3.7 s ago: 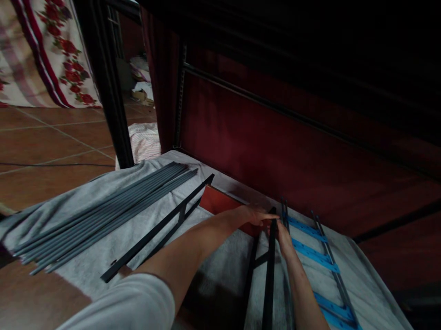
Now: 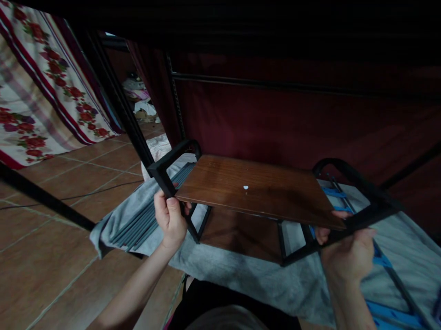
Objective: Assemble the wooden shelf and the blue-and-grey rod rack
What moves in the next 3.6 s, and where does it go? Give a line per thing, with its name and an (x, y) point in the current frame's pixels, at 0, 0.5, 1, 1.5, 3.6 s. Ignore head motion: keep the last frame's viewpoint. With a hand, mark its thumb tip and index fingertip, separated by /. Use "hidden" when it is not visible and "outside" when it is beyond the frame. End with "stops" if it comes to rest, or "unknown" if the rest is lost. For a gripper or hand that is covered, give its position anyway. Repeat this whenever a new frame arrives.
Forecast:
right hand: (371, 228)/(336, 215) (371, 229)/(354, 216) (369, 231)/(362, 225) (363, 231)/(362, 225) (381, 232)/(372, 228)

